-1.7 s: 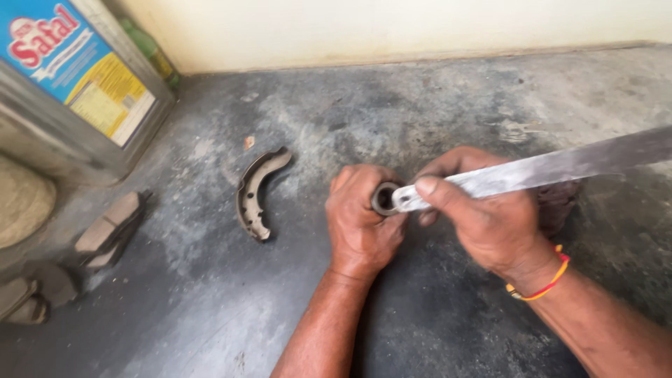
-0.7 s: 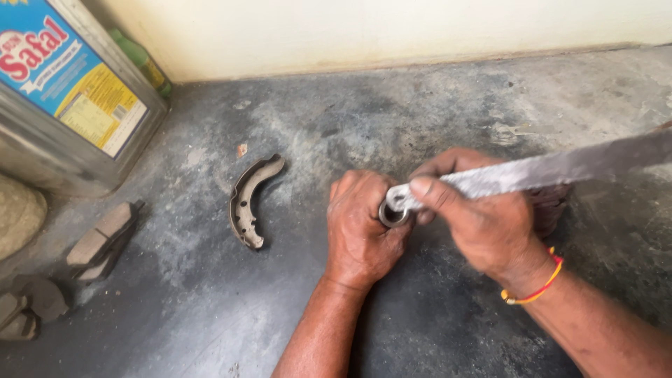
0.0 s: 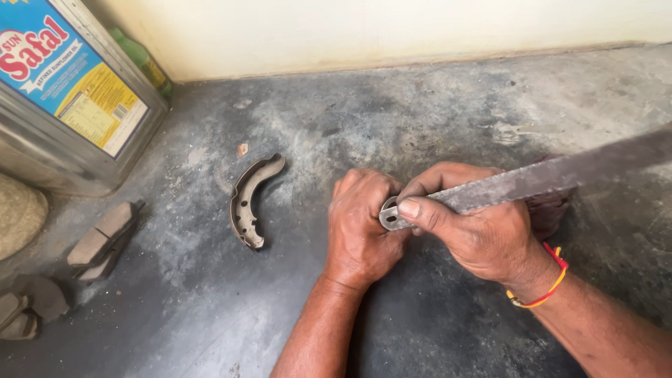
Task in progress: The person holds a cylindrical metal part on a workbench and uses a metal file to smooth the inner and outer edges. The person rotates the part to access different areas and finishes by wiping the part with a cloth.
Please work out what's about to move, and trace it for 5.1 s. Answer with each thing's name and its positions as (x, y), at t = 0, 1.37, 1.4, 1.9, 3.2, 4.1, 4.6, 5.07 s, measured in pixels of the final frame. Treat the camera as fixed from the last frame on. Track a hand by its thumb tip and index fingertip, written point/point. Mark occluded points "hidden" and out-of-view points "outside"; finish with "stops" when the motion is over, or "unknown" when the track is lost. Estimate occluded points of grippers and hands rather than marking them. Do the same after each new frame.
cylindrical metal joint housing: (390, 213) (390, 215) (389, 216) (392, 218) (384, 214) (370, 213) (367, 211) (363, 202)
long flat metal blade (file): (533, 181) (538, 179) (538, 183) (536, 177) (555, 168) (548, 190) (542, 186) (542, 186)
left hand: (426, 213)/(401, 204) (427, 208)/(396, 204) (429, 209)/(396, 206) (431, 213)/(400, 207) (406, 247)/(381, 207) (397, 245)/(375, 180) (397, 247)/(372, 186) (379, 237)/(363, 183)
right hand: (410, 202)/(410, 200) (417, 190)/(414, 191) (415, 192)/(412, 192) (413, 195)/(412, 195) (417, 187)/(416, 183) (405, 193)/(408, 197) (406, 195)/(406, 197) (401, 199)/(403, 200)

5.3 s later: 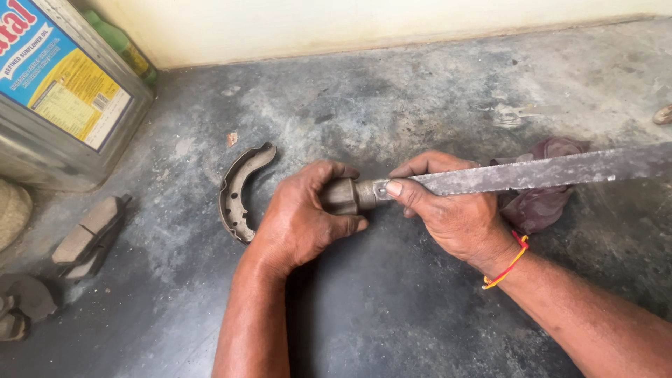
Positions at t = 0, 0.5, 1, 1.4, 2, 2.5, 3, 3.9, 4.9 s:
long flat metal blade (file): (530, 174) (548, 171) (551, 166) (551, 165) (536, 175) (550, 196) (543, 121) (413, 114) (413, 114)
purple-grey cloth rag: (542, 194) (542, 194) (542, 194) (542, 194) (542, 194) (542, 194) (542, 194) (531, 191) (343, 200)
left hand: (367, 228)/(353, 175) (367, 224)/(348, 180) (368, 215)/(350, 169) (367, 204)/(351, 170) (347, 166)/(347, 187) (345, 165)/(343, 181) (347, 165)/(345, 182) (347, 159)/(341, 182) (347, 159)/(343, 178)
right hand: (394, 183)/(393, 181) (390, 186)/(390, 184) (392, 185)/(393, 183) (392, 187)/(394, 186) (387, 194)/(390, 194) (381, 210)/(390, 210) (426, 157)/(433, 163) (512, 185)/(514, 143) (374, 216)/(376, 187)

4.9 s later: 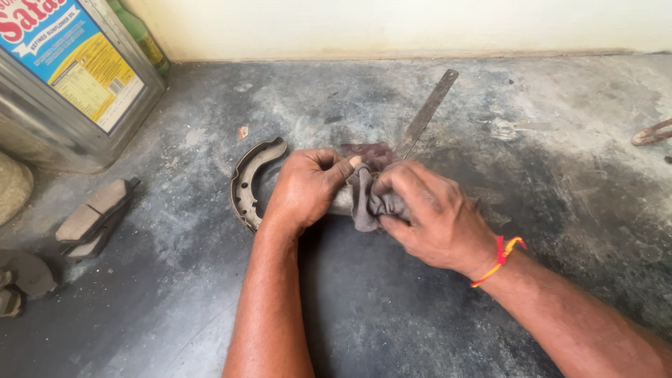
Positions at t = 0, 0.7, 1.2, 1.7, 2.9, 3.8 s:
cylindrical metal joint housing: (342, 200) (366, 171) (405, 185) (399, 181) (385, 177) hidden
purple-grey cloth rag: (370, 187) (410, 172) (470, 208) (471, 198) (446, 209) (400, 176)
left hand: (358, 160)/(351, 178) (358, 134)/(343, 137) (448, 195)/(403, 133) (452, 188)/(397, 104) (429, 195)/(422, 155) (347, 155)/(385, 142)
right hand: (381, 214)/(385, 186) (407, 194)/(407, 144) (398, 247)/(393, 197) (400, 233)/(399, 182) (408, 238)/(406, 215) (392, 210)/(380, 149)

